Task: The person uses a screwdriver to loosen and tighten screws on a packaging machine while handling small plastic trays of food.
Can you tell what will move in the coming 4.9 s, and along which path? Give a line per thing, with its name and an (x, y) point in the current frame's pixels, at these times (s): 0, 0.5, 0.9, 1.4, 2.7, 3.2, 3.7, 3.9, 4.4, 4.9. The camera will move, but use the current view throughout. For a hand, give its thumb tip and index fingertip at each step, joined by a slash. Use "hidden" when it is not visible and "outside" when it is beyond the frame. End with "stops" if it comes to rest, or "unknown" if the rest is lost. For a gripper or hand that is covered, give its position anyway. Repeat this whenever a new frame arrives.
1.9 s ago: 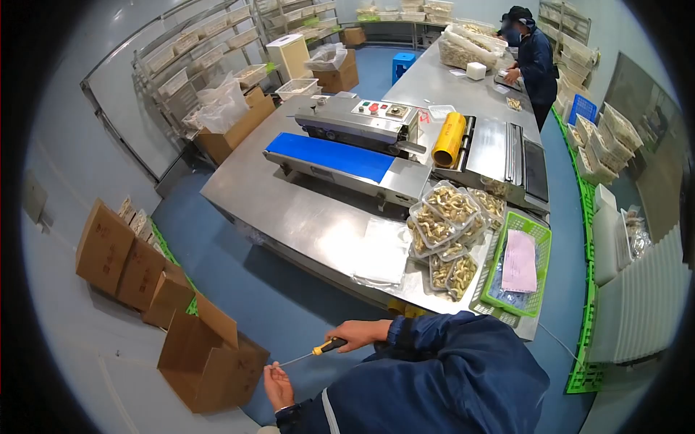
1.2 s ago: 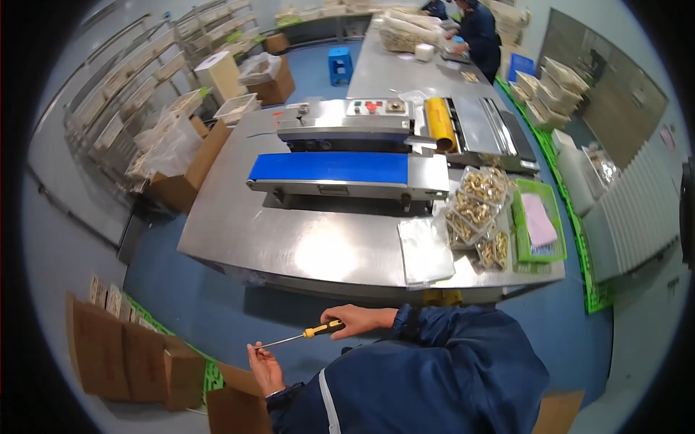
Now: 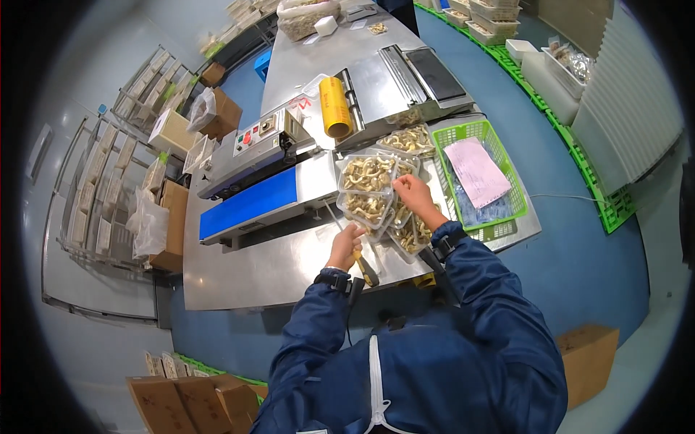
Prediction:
yellow and black screwdriver: (354, 252) (355, 245) (352, 247) (344, 260) (344, 266) (329, 303) (284, 304) (273, 299) (304, 285) (358, 217)
clear tray of mushrooms: (366, 177) (364, 196) (367, 192) (356, 210) (340, 235) (318, 275) (291, 273) (288, 266) (286, 246) (288, 248)
clear tray of mushrooms: hidden (384, 174) (384, 174) (384, 174) (374, 179) (346, 204) (305, 237) stops
left hand: (353, 224)/(357, 228) (358, 219)/(361, 222) (351, 222)/(352, 223) (334, 238)/(339, 236) (325, 230)/(341, 233) (303, 267)/(318, 266) (274, 272)/(280, 278) (268, 265)/(270, 270) (304, 249)/(309, 250) (367, 203)/(368, 205)
right hand: (393, 182)/(398, 183) (383, 215)/(389, 215) (385, 219)/(391, 218) (405, 221)/(405, 218) (382, 227)/(378, 208) (361, 247)/(354, 235) (321, 253)/(314, 259) (310, 256)/(307, 253) (426, 180)/(440, 170) (424, 149)/(424, 155)

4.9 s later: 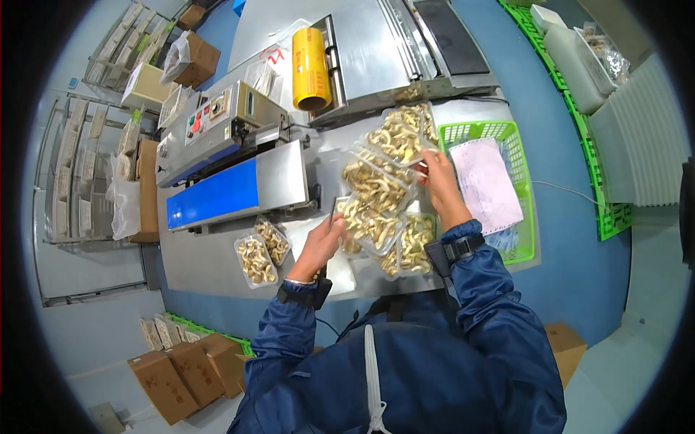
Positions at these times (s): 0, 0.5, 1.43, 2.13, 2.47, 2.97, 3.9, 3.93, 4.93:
yellow and black screwdriver: (329, 233) (321, 241) (313, 228) (327, 222) (329, 219) (324, 221) (319, 260) (318, 264) (336, 271)
clear tray of mushrooms: (400, 138) (439, 94) (419, 106) (433, 115) stops
clear tray of mushrooms: (376, 184) (376, 184) (376, 184) (366, 184) (369, 179) (354, 182) (365, 174) (365, 174) (375, 169)
left hand: (340, 220)/(343, 213) (332, 225)/(336, 222) (331, 183)/(314, 177) (326, 172)/(331, 179) (327, 170)/(335, 182) (322, 168)/(330, 177) (338, 246)/(339, 250) (337, 249)/(338, 252) (353, 254)/(351, 265)
right hand: (424, 148)/(422, 151) (464, 101)/(462, 98) (434, 117)/(438, 104) (402, 207)/(403, 186) (409, 193)/(417, 177) (423, 181)/(407, 182) (430, 166)/(418, 171) (429, 166)/(418, 171) (414, 174)/(409, 170)

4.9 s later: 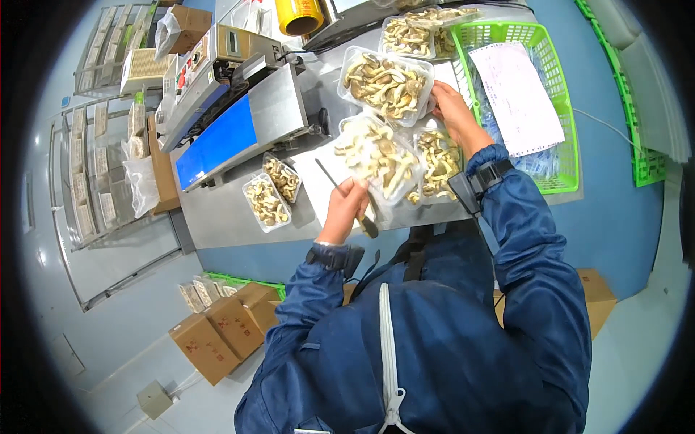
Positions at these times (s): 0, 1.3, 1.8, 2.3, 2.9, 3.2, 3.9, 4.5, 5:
yellow and black screwdriver: (350, 204) (375, 193) (386, 200) (371, 211) (350, 217) (334, 232) (315, 246) (327, 196) (268, 178)
clear tray of mushrooms: (282, 177) (282, 177) (282, 177) (282, 177) (282, 177) (282, 177) (282, 177) (291, 170) (260, 179)
clear tray of mushrooms: (377, 157) (263, 205) (263, 205) (263, 205) (263, 205) (263, 205) (263, 205) (279, 196) (266, 197)
clear tray of mushrooms: (384, 85) (408, 69) (402, 69) (423, 76) (373, 87) stops
clear tray of mushrooms: (437, 164) (437, 164) (414, 164) (399, 177) stops
left hand: (368, 182)/(366, 195) (381, 187)/(376, 185) (389, 191)/(371, 177) (378, 201)/(366, 190) (351, 203)/(341, 190) (331, 218)/(324, 205) (294, 228)/(303, 217) (261, 189)/(268, 185) (241, 182)/(241, 169)
right hand: (432, 87)/(426, 84) (456, 70)/(448, 73) (453, 67)/(446, 70) (471, 80)/(462, 81) (449, 33)/(457, 16) outside (329, 273)/(331, 258) (335, 219)/(338, 211) (271, 201)/(278, 191)

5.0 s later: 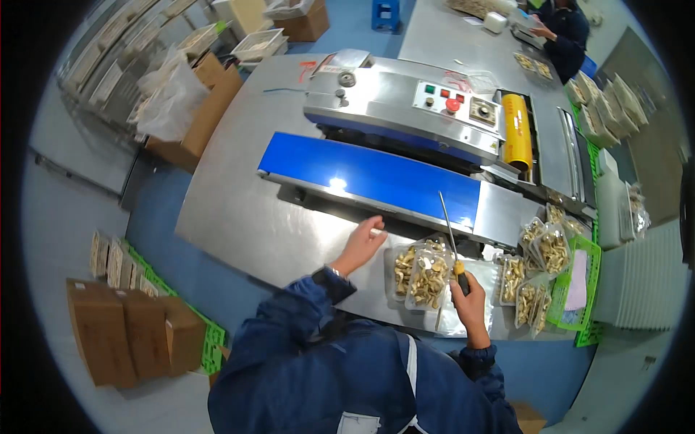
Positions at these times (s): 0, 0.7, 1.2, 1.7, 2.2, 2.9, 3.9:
yellow and black screwdriver: (457, 261) (354, 193) (383, 126) (398, 92) (355, 67) (348, 65) (345, 67)
left hand: (383, 234)/(378, 219) (353, 138)/(359, 145) (362, 112)/(366, 115) (239, 141)/(248, 143) unknown
right hand: (451, 282)/(453, 276) (349, 218)/(363, 204) (390, 136)/(406, 123) (427, 82)/(437, 71) (367, 46)/(380, 36) (338, 41)/(352, 30) (336, 41)/(348, 29)

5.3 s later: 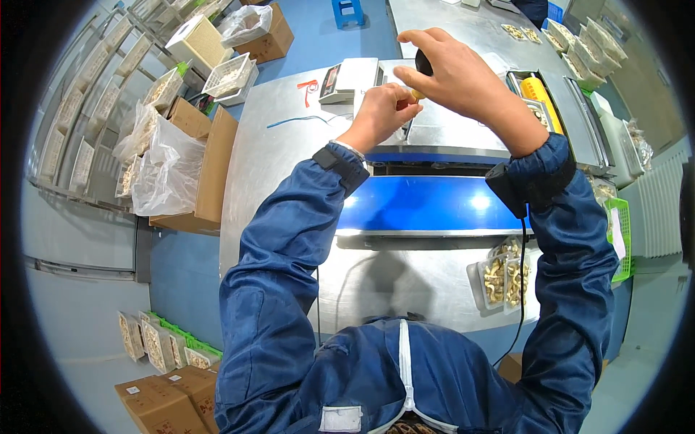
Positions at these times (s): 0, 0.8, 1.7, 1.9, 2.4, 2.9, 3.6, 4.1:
left hand: (420, 108)/(412, 104) (409, 113)/(410, 108) (420, 114)/(406, 113) (418, 110)/(403, 108) (421, 117)/(405, 116) (422, 114)/(408, 113) (416, 112)/(408, 112) (422, 118)/(407, 118)

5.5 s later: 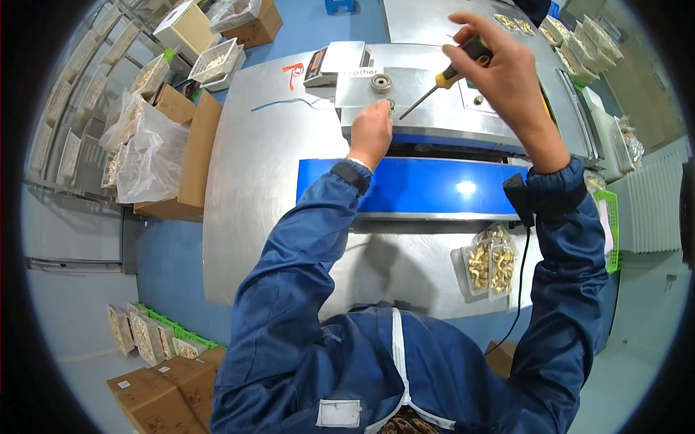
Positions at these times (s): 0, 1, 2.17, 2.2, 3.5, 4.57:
yellow and black screwdriver: (443, 81) (548, 159) (549, 109) (549, 109) (545, 102) (544, 105)
left hand: (390, 117)/(386, 115) (398, 247)/(395, 237) (527, 127)/(528, 118) (527, 125)/(527, 119) (532, 118)/(524, 117) (532, 118)/(522, 117)
right hand: (449, 51)/(453, 24) (575, 128)/(576, 108) (567, 89)/(571, 77) (568, 88)/(571, 76) (560, 77)/(563, 67) (555, 70)/(558, 80)

